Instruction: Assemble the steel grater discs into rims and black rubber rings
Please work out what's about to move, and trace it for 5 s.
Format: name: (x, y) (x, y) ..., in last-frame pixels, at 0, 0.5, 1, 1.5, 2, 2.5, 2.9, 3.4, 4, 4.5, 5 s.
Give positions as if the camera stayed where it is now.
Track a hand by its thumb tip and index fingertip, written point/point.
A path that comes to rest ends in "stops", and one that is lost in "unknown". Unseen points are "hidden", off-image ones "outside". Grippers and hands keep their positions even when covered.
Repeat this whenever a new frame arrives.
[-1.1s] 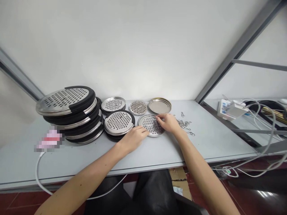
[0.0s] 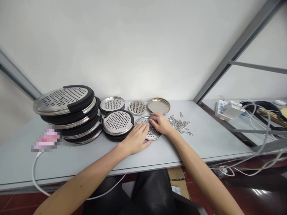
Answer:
left hand: (152, 141)/(152, 127) (154, 140)/(147, 113) (159, 140)/(151, 118) (159, 138)/(152, 122) (157, 136)/(152, 122) (156, 134)/(150, 122) (156, 135)/(150, 124) (157, 137)/(152, 127) (157, 138)/(152, 127) (157, 137)/(153, 125) (158, 138)/(147, 117)
right hand: (150, 119)/(148, 121) (152, 121)/(147, 120) (155, 117)/(149, 116) (155, 114)/(151, 117) (156, 114)/(153, 119) (154, 116)/(151, 116) (153, 118)/(150, 117) (153, 118)/(150, 117) (153, 120)/(150, 119) (152, 121)/(148, 120) (153, 122)/(148, 120)

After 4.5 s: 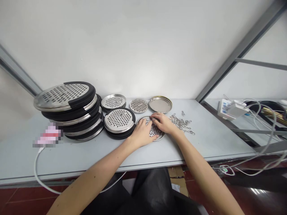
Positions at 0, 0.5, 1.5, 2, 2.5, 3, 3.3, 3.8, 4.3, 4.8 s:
left hand: (158, 136)/(154, 123) (159, 136)/(148, 115) (158, 135)/(150, 117) (158, 133)/(151, 118) (158, 132)/(152, 120) (158, 133)/(153, 120) (160, 139)/(155, 122) (154, 134)/(158, 129) (147, 123)/(150, 120) (129, 103)/(125, 100)

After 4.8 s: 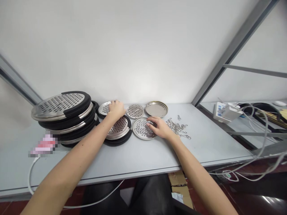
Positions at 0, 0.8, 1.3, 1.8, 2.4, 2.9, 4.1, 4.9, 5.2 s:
perforated steel disc with rim: (109, 108) (111, 102) (149, 112) (151, 114) (150, 120) (146, 121) (146, 124) (147, 127) (148, 127)
left hand: (125, 109)/(121, 106) (121, 104)/(122, 103) (144, 112)/(141, 114) (148, 122)/(147, 124) (144, 116)/(142, 119) (138, 112)/(136, 113) (143, 138)/(140, 116) (144, 140)/(141, 119) (143, 139)/(141, 119)
right hand: (147, 124)/(145, 121) (151, 119)/(148, 119) (149, 125)/(167, 101) (143, 133)/(160, 103) (163, 111)/(158, 108) (157, 113)/(154, 114) (152, 120)/(151, 115) stops

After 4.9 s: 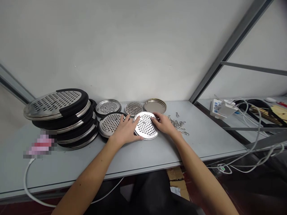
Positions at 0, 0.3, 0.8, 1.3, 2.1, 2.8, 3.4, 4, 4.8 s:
left hand: (143, 138)/(140, 117) (142, 137)/(140, 117) (143, 135)/(139, 120) (141, 134)/(139, 125) (141, 137)/(139, 124) (143, 138)/(142, 125) (141, 138)/(139, 125) (139, 137)/(137, 130) (143, 127)/(142, 122)
right hand: (151, 118)/(150, 115) (151, 117)/(151, 114) (150, 118)/(149, 114) (152, 118)/(151, 116) (146, 125)/(146, 116) (152, 118)/(152, 117) (147, 120)/(148, 117) (146, 122)/(146, 118) (156, 112)/(148, 116)

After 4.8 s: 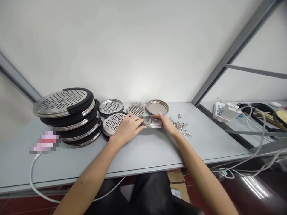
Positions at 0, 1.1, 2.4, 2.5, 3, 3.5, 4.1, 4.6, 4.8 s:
perforated steel disc with rim: (150, 125) (151, 122) (149, 115) (149, 114) (148, 115) (147, 115) (147, 119) (150, 114) (148, 116)
perforated steel disc with rim: (149, 121) (150, 119) (149, 113) (149, 111) (146, 114) (147, 113) (147, 116) (150, 111) (148, 113)
left hand: (145, 127)/(145, 122) (144, 123)/(148, 117) (139, 116)/(141, 111) (137, 115)/(139, 108) (142, 121)/(150, 117) (138, 116)/(142, 110) (140, 119)/(145, 114) (139, 116)/(142, 109) (140, 117)/(140, 106)
right hand: (158, 113)/(151, 117) (154, 122)/(152, 112) (155, 117)/(155, 110) (156, 117)/(155, 111) (155, 119)/(152, 114) (158, 116)/(157, 110) (153, 119)/(153, 112) (156, 116)/(157, 110) (157, 117)/(157, 112)

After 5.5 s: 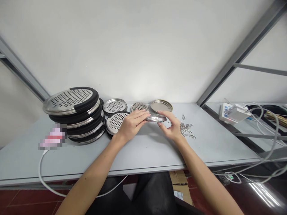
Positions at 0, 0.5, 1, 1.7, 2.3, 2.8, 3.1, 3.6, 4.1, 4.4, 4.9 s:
perforated steel disc with rim: (153, 120) (152, 120) (152, 126) hidden hidden hidden hidden hidden hidden hidden (156, 122)
perforated steel disc with rim: (152, 117) (151, 118) (151, 123) (150, 126) (149, 124) (149, 124) (149, 124) (149, 124) (149, 124) (151, 122) (156, 119)
black rubber disc holder: hidden hidden hidden hidden hidden hidden hidden (39, 68) (127, 119) (125, 120) (125, 122)
left hand: (147, 121)/(152, 115) (146, 122)/(150, 115) (148, 128)/(150, 120) (121, 147)/(126, 145) unknown
right hand: (158, 122)/(158, 113) (159, 122)/(156, 116) (160, 129)/(157, 123) (160, 138)/(153, 130) (159, 136)/(153, 129) (158, 137)/(152, 131) (158, 136)/(152, 130) (157, 135)/(152, 132) (158, 134)/(152, 128) (159, 132)/(154, 127) (169, 127)/(166, 119)

